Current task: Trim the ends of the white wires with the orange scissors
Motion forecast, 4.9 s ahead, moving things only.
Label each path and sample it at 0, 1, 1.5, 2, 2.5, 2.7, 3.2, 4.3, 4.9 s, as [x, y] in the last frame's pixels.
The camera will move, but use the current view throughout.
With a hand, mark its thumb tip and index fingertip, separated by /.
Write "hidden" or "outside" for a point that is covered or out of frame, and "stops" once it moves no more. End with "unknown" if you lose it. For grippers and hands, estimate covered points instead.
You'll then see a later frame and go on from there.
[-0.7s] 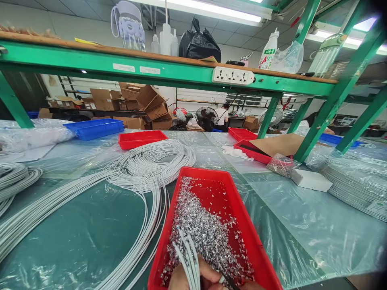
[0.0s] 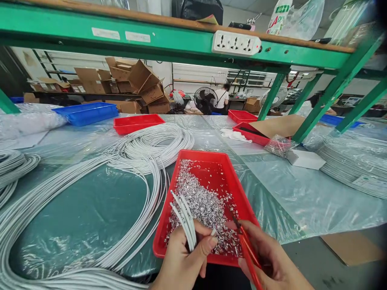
orange scissors: [247, 250] [240, 270] [248, 234] [249, 233] [248, 228] [245, 229] [245, 228] [240, 218] [259, 245]
bundle of white wires: [189, 227] [191, 234] [194, 237] [196, 233] [197, 229] [198, 229] [196, 226] [196, 221] [215, 266]
left hand: [216, 233]/[209, 240] [219, 241]/[214, 246] [221, 245]/[216, 256] [220, 250]/[213, 258] [222, 245]/[214, 251] [217, 248]/[221, 261] [220, 237]/[218, 243] [214, 235]/[210, 246] [221, 254]/[240, 267]
right hand: [240, 257]/[233, 223] [245, 283]/[230, 240] [226, 244]/[226, 207] [225, 239]/[226, 204] [224, 238]/[228, 201] [224, 236]/[225, 201] [222, 238]/[230, 207] [218, 230]/[225, 196] [246, 253]/[229, 220]

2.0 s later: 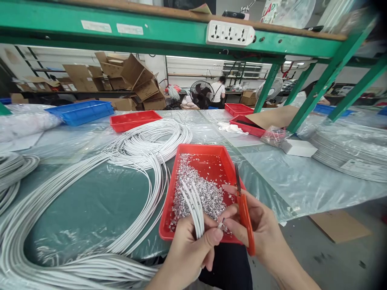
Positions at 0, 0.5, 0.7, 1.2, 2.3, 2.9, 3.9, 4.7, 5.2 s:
orange scissors: [244, 209] [243, 207] [241, 208] [241, 207] [236, 199] [253, 219] [252, 228] [279, 266] [270, 263]
bundle of white wires: [197, 214] [198, 211] [198, 211] [197, 209] [197, 205] [215, 240] [223, 244] [201, 228] [199, 238]
left hand: [219, 226]/[213, 235] [221, 221]/[214, 230] [216, 224]/[220, 236] [219, 216]/[217, 223] [213, 215]/[211, 226] [221, 231]/[237, 239] [215, 237]/[236, 244] [220, 231]/[227, 242] [212, 235]/[228, 249]
right hand: [223, 215]/[223, 188] [222, 216]/[225, 185] [222, 215]/[223, 186] [221, 217]/[227, 190] [217, 210]/[222, 181] [241, 226]/[226, 203] [245, 247]/[235, 227] outside/[257, 236] unknown

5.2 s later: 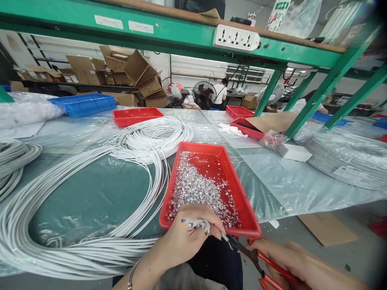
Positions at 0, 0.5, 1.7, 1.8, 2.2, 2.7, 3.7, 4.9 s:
orange scissors: [261, 249] [253, 246] [249, 236] [246, 234] [250, 234] [254, 234] [241, 206] hidden
bundle of white wires: [198, 225] [202, 204] [204, 205] [201, 205] [193, 207] [205, 204] [204, 205] [218, 211]
left hand: [210, 223]/[224, 235] [218, 213]/[222, 223] [220, 215]/[218, 210] [220, 213]/[215, 212] [223, 214]/[215, 218] [220, 221]/[223, 235] [227, 217]/[223, 225] [220, 220]/[226, 238]

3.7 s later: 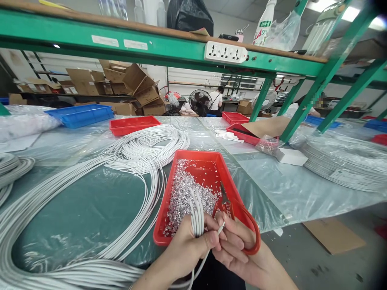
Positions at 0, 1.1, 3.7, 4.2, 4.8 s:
orange scissors: [236, 219] hidden [265, 254] [248, 222] [242, 210]
bundle of white wires: [198, 219] [214, 225] [199, 232] [199, 234] [198, 223]
left hand: [222, 232]/[219, 240] [215, 235]/[223, 255] [219, 240]/[223, 258] [226, 234]/[227, 248] [224, 227]/[216, 235]

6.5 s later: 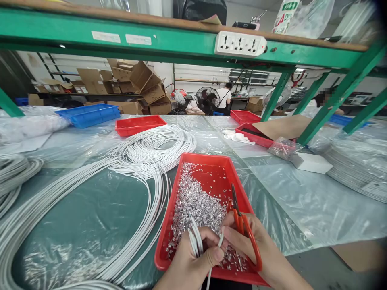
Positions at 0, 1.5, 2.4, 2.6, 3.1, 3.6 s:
orange scissors: [242, 226] [240, 219] [247, 232] [247, 233] [250, 235] [245, 232]
bundle of white wires: [196, 240] [195, 251] [196, 249] [196, 249] [199, 251] [199, 247]
left hand: [225, 249]/[223, 253] [220, 252]/[214, 247] [230, 269]/[219, 263] [231, 272]/[225, 267] [230, 271]/[231, 271] [233, 268]/[226, 265]
right hand: [219, 237]/[223, 240] [220, 227]/[224, 238] [225, 238]/[219, 233] [226, 236]/[220, 234] [229, 240]/[224, 243] [226, 234]/[220, 236]

